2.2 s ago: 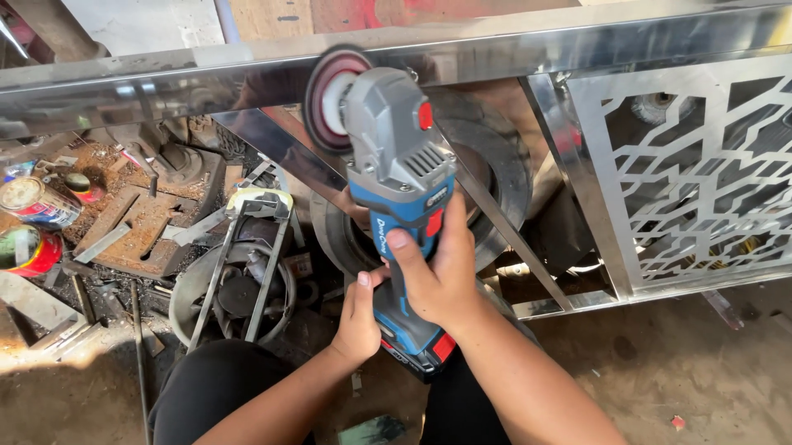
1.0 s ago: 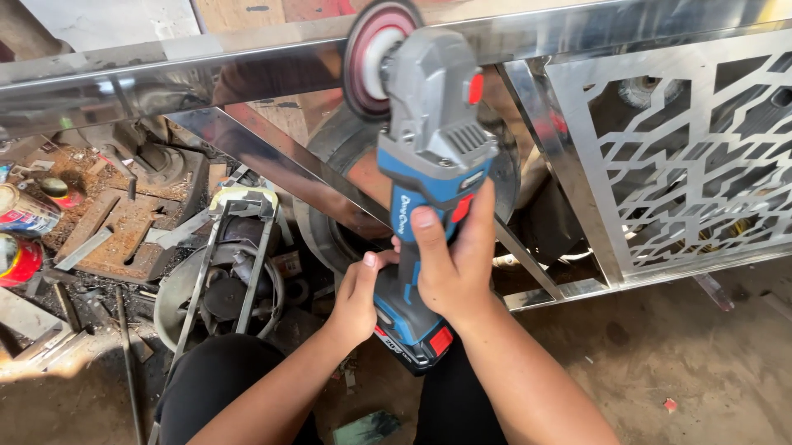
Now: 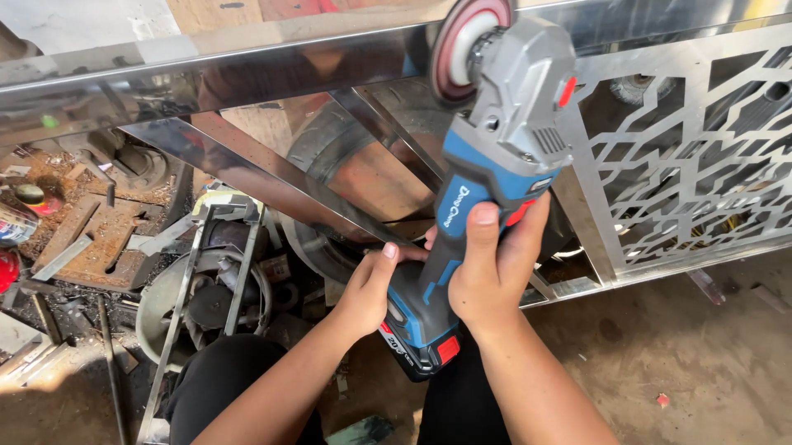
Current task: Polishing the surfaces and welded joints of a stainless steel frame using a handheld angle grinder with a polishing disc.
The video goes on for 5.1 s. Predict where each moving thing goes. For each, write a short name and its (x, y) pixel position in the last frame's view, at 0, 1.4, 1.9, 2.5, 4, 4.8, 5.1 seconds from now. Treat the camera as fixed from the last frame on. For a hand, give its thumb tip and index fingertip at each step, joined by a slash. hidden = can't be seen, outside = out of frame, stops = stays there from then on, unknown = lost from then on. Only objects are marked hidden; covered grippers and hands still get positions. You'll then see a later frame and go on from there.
blue and grey cordless angle grinder: (489, 192) (452, 199) (478, 190) (357, 212) (385, 206) (451, 190) (408, 195)
left hand: (398, 243)/(437, 252) (383, 254)/(420, 261) (395, 248)/(438, 255) (315, 271)/(363, 270) (326, 263)/(381, 268) (359, 250)/(408, 258) (341, 255)/(389, 260)
right hand: (488, 207)/(485, 175) (448, 215)/(450, 186) (481, 207)/(477, 183) (359, 233)/(389, 176) (382, 222)/(405, 176) (448, 209)/(457, 167) (388, 221)/(426, 174)

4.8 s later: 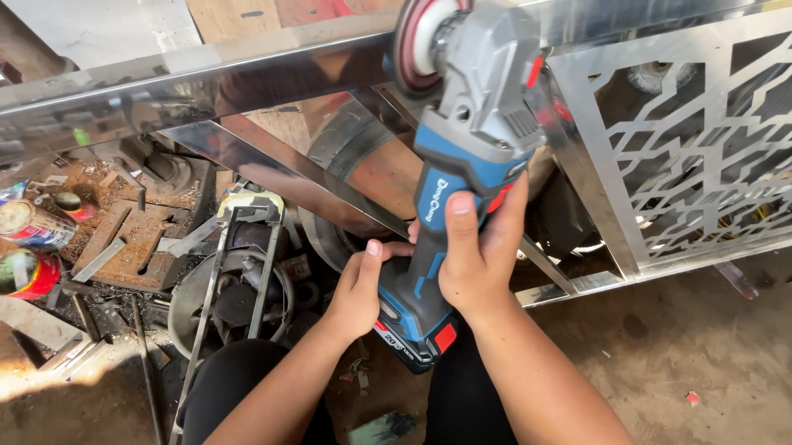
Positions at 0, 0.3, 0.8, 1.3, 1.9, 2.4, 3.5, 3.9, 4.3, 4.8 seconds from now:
blue and grey cordless angle grinder: (465, 179) (423, 186) (500, 175) (418, 191) (360, 207) (455, 188) (390, 207) (471, 185) (464, 183) (385, 202)
left hand: (378, 241)/(424, 249) (360, 247)/(406, 252) (396, 234)/(448, 243) (346, 260)/(402, 257) (329, 271)/(365, 262) (378, 244)/(427, 249) (343, 259)/(395, 260) (391, 238)/(435, 247) (387, 241)/(435, 250) (341, 259)/(396, 268)
right hand: (462, 195)/(470, 155) (405, 209)/(440, 163) (469, 182)/(503, 148) (398, 210)/(434, 162) (333, 237)/(376, 167) (416, 203)/(456, 167) (363, 225)/(402, 163) (431, 195)/(468, 168) (426, 199)/(465, 163) (361, 221)/(403, 161)

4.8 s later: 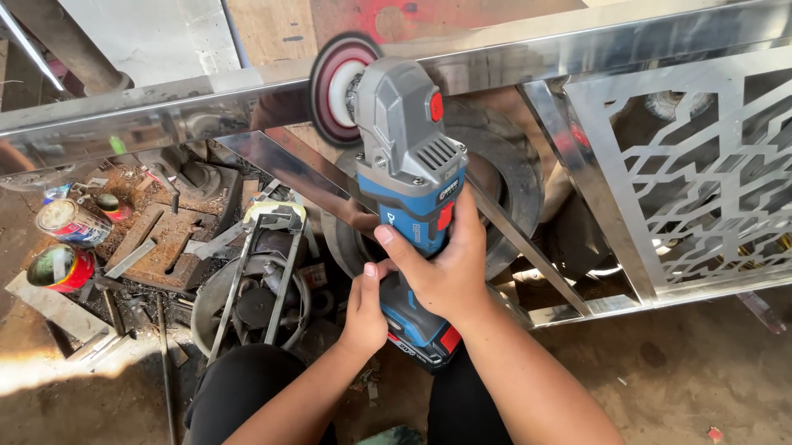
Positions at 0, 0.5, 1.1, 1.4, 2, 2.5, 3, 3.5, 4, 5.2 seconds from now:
blue and grey cordless angle grinder: (411, 208) (489, 192) (490, 201) (433, 211) (517, 194) (505, 203) (444, 223) (519, 202) (443, 223) (471, 222)
left hand: (366, 259)/(416, 272) (414, 245)/(458, 255) (413, 253)/(460, 263) (382, 266)/(431, 274) (438, 253)/(473, 264) (430, 259)/(470, 268) (396, 278)/(434, 280) (436, 258)/(479, 270) (394, 279)/(436, 284) (409, 274)/(454, 279)
right hand: (391, 221)/(431, 169) (456, 204)/(488, 178) (456, 210)/(494, 179) (416, 233)/(452, 181) (504, 204)/(519, 179) (488, 210)/(504, 189) (427, 239)/(448, 201) (454, 226)/(464, 196) (439, 238)/(447, 207) (469, 228)/(467, 212)

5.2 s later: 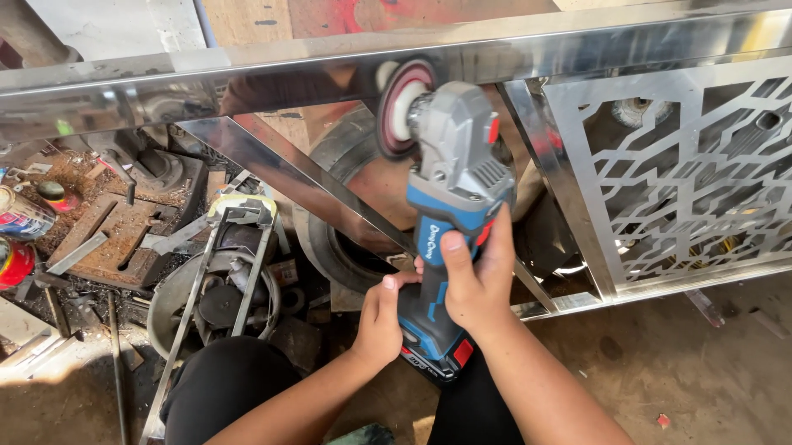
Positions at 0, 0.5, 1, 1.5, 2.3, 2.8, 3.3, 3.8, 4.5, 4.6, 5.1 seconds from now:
blue and grey cordless angle grinder: (450, 222) (377, 235) (459, 218) (416, 228) (445, 219) (385, 233) (394, 229) (416, 224) (379, 228) (401, 226) (429, 224)
left hand: (386, 274)/(431, 279) (351, 297)/(385, 286) (387, 271)/(429, 279) (367, 285)/(406, 284) (371, 275)/(416, 287) (344, 294)/(388, 295) (346, 289)/(390, 292) (358, 279)/(407, 287) (334, 292)/(380, 295) (347, 288)/(393, 292) (364, 284)/(410, 296)
right hand: (451, 229)/(448, 212) (382, 250)/(392, 205) (413, 235)/(422, 205) (394, 244)/(404, 207) (436, 232)/(447, 207) (380, 251)/(396, 216) (388, 245)/(404, 206) (405, 234)/(410, 208) (369, 247)/(385, 212) (388, 245)/(403, 210) (411, 240)/(426, 218)

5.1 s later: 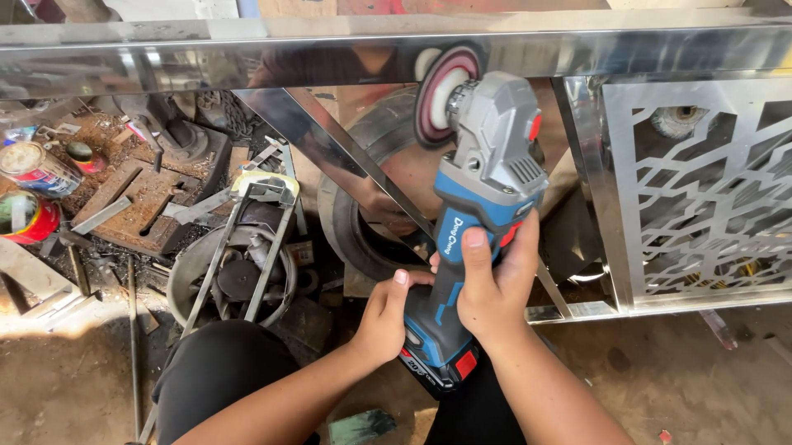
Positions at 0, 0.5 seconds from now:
blue and grey cordless angle grinder: (478, 216) (376, 223)
left hand: (403, 271)/(444, 287) (339, 284)/(387, 288)
right hand: (472, 231)/(481, 210) (378, 239)/(393, 210)

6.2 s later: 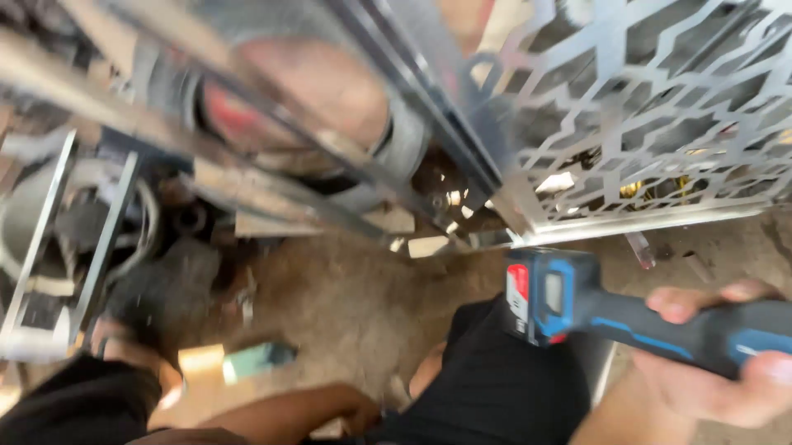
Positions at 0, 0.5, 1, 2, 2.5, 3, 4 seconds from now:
blue and grey cordless angle grinder: (736, 336) (604, 385) (587, 377) hidden hidden (604, 343) outside
green polishing compound bar: (257, 361) (257, 361) (257, 361) (257, 361) (304, 370) (359, 379) (382, 354)
right hand: (764, 359)/(755, 302) (582, 391)/(585, 348) (567, 378)/(565, 358) unknown

